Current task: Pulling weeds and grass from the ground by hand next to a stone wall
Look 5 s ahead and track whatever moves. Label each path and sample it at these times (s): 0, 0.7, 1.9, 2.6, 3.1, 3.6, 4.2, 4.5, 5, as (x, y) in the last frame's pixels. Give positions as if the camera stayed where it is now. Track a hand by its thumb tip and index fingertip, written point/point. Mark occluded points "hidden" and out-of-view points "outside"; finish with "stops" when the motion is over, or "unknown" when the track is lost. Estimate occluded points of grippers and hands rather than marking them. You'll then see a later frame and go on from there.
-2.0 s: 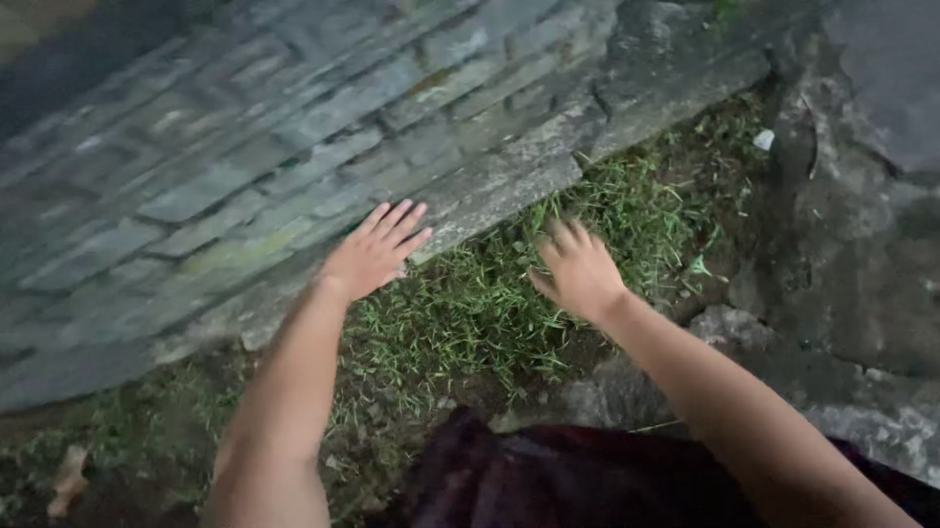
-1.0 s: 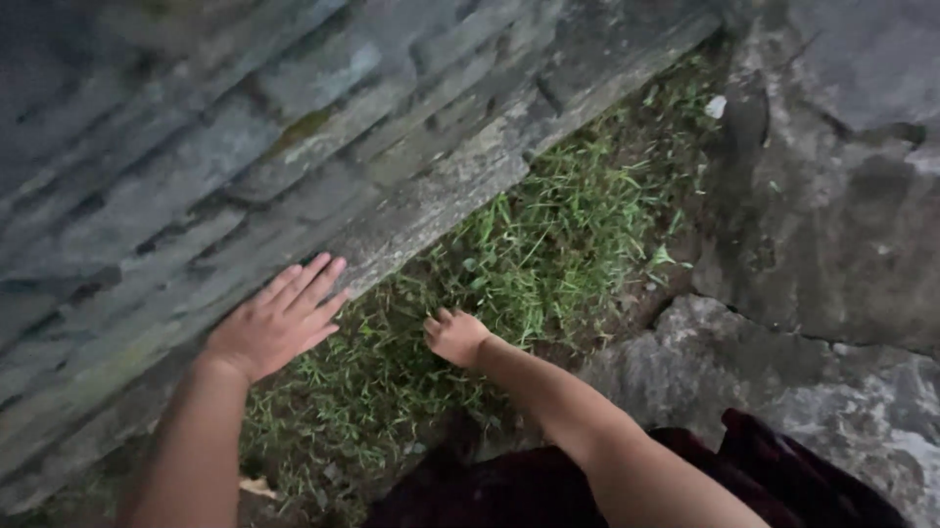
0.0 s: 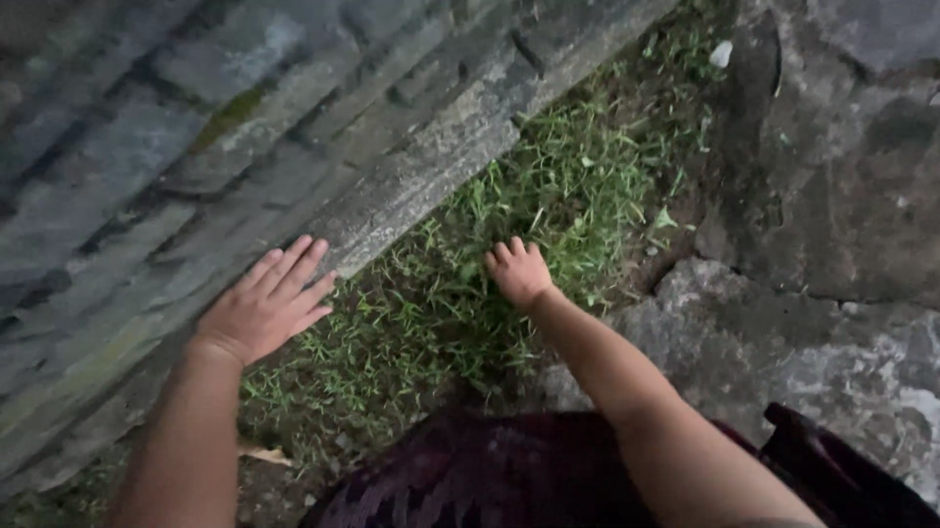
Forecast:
left hand: (330, 314)/(336, 270) (330, 313)/(333, 273) (327, 318)/(323, 280) (328, 316)/(322, 281) (326, 320)/(318, 282) (330, 308)/(325, 274) (324, 315)/(323, 279) stops
right hand: (493, 272)/(491, 258) (660, 164)/(663, 112) (562, 211)/(566, 203) (442, 222)/(480, 188) (452, 222)/(461, 220) (624, 137)/(700, 122) (502, 302)/(509, 291) (530, 306)/(534, 314) (595, 249)/(627, 239)

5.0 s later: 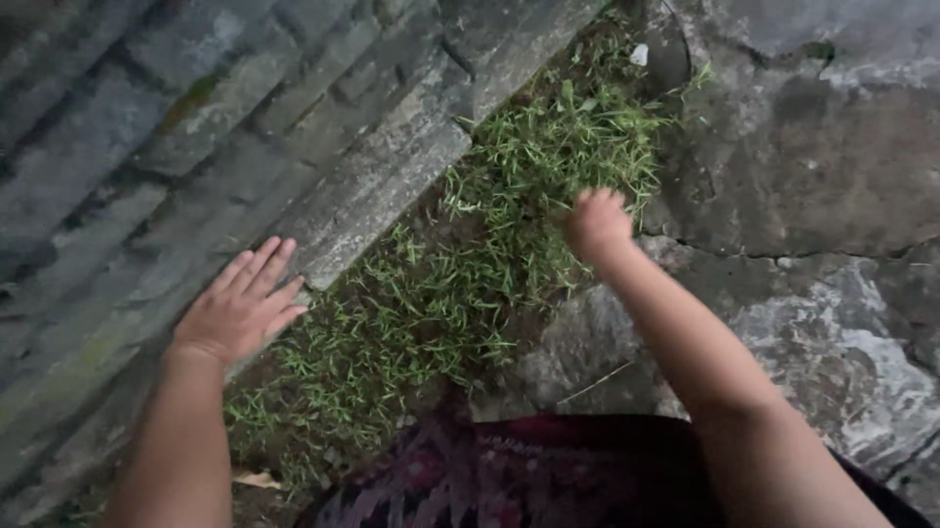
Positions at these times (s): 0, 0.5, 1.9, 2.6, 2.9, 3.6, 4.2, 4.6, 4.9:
large bunch of green weeds: (590, 147) (590, 147) (545, 160) (749, 87) outside (875, 144) stops
left hand: (303, 312)/(296, 283) (306, 308)/(303, 278) (298, 312)/(307, 261) (299, 305)/(307, 267) (291, 261)/(302, 228) (308, 294)/(312, 260) (308, 305)/(308, 268) stops
right hand: (561, 224)/(589, 211) (520, 302)/(523, 304) (483, 195)/(500, 152) (752, 138)/(755, 121) (921, 133)/outside (541, 293)/(554, 217) (525, 236)/(527, 213) (526, 243)/(529, 243) (543, 256)/(538, 258)

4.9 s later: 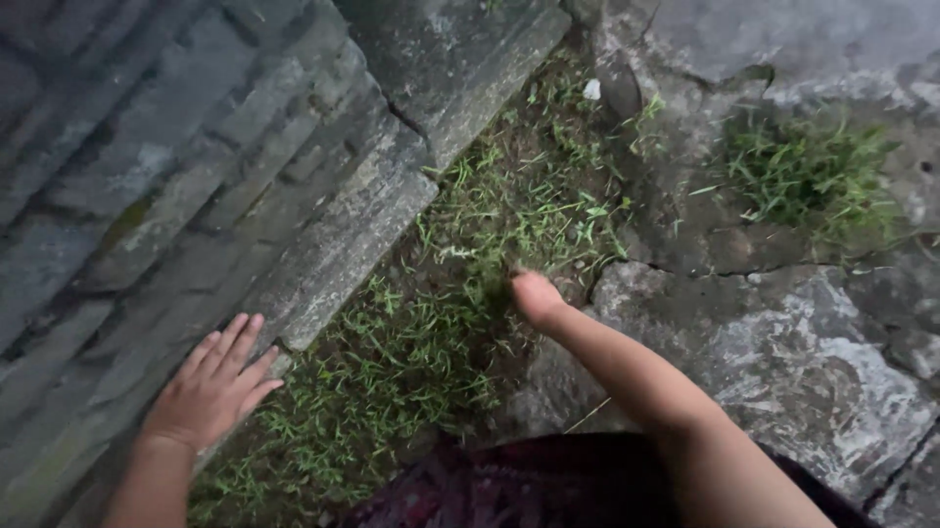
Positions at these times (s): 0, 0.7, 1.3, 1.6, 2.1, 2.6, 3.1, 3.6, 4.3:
small handful of grass: (508, 282) (861, 132) hidden hidden hidden hidden hidden hidden hidden
right hand: (520, 295)/(516, 297) (850, 143)/(877, 130) (464, 312)/(476, 247) (474, 287)/(463, 264) (486, 272)/(487, 274) (514, 294)/(516, 289) (694, 204)/(693, 222) (813, 152)/(839, 135) (528, 241)/(537, 245)

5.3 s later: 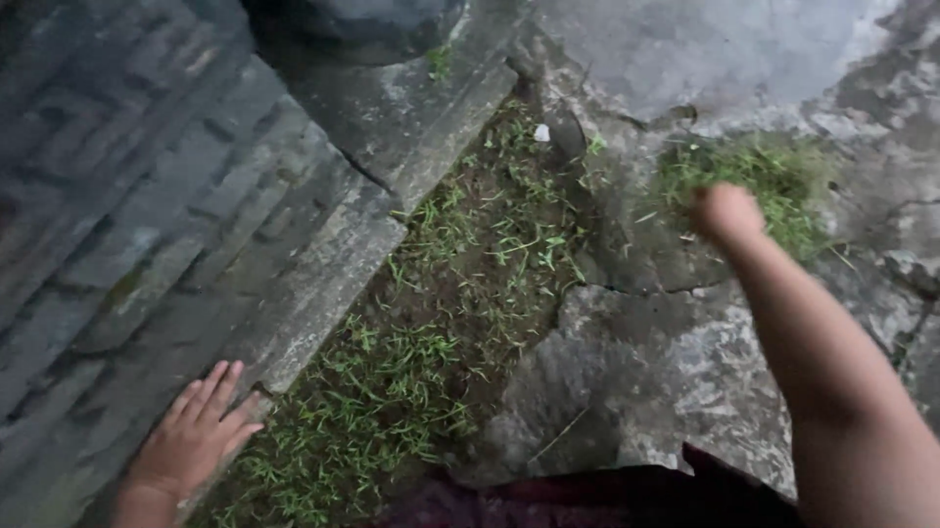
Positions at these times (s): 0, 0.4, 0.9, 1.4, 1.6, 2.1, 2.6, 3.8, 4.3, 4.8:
right hand: (695, 202)/(695, 211) (612, 270)/(600, 238) (496, 312)/(496, 307) (482, 312)/(491, 315) (461, 314)/(487, 311) (504, 295)/(514, 299) (490, 338)/(514, 327) (498, 352)/(515, 337) (518, 360)/(527, 367) (560, 260)/(555, 258)

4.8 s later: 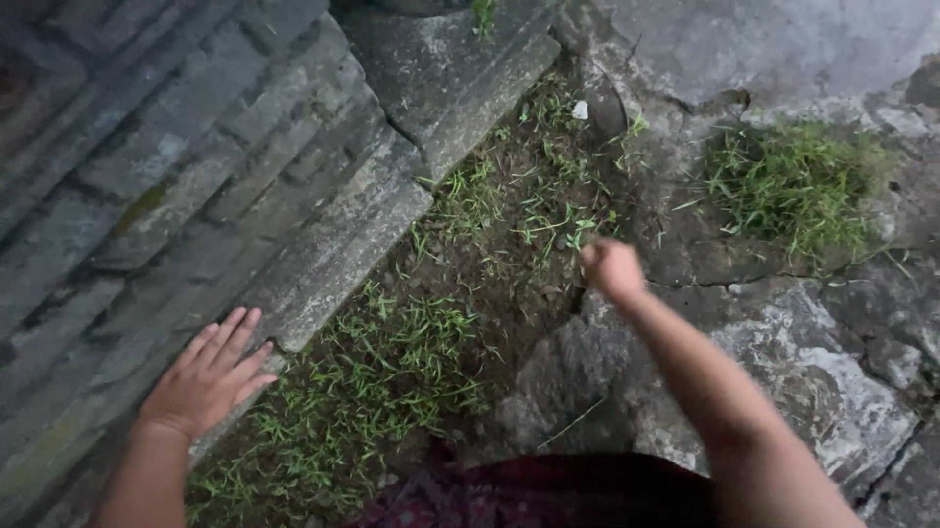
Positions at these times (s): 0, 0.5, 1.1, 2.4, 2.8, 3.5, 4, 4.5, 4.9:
left hand: (272, 384)/(269, 345) (271, 385)/(269, 349) (267, 384)/(260, 350) (286, 374)/(284, 344) (290, 366)/(290, 337) (383, 295)/(392, 250) (383, 298)/(394, 251) (384, 300)/(386, 255) (366, 275)/(377, 263)
right hand: (590, 249)/(584, 247) (799, 147)/(911, 159) (522, 308)/(521, 306) (778, 139)/(811, 140) (736, 195)/(730, 181) (786, 307)/(784, 286) (759, 335)/(766, 334) (722, 341)/(717, 330) (570, 293)/(575, 273)

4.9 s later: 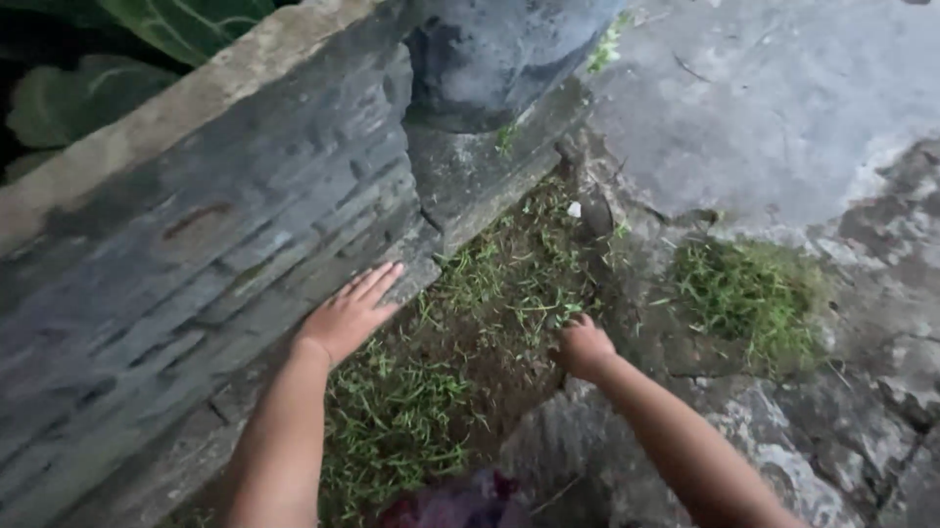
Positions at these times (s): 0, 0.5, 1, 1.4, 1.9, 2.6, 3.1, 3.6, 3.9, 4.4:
right hand: (551, 355)/(557, 338) (417, 325)/(450, 268) (429, 314)/(440, 311) (523, 260)/(526, 266) (692, 256)/(768, 252) (471, 265)/(495, 237) (474, 255)/(477, 258) (445, 267)/(469, 254) (455, 262)/(461, 267) (532, 294)/(538, 300)

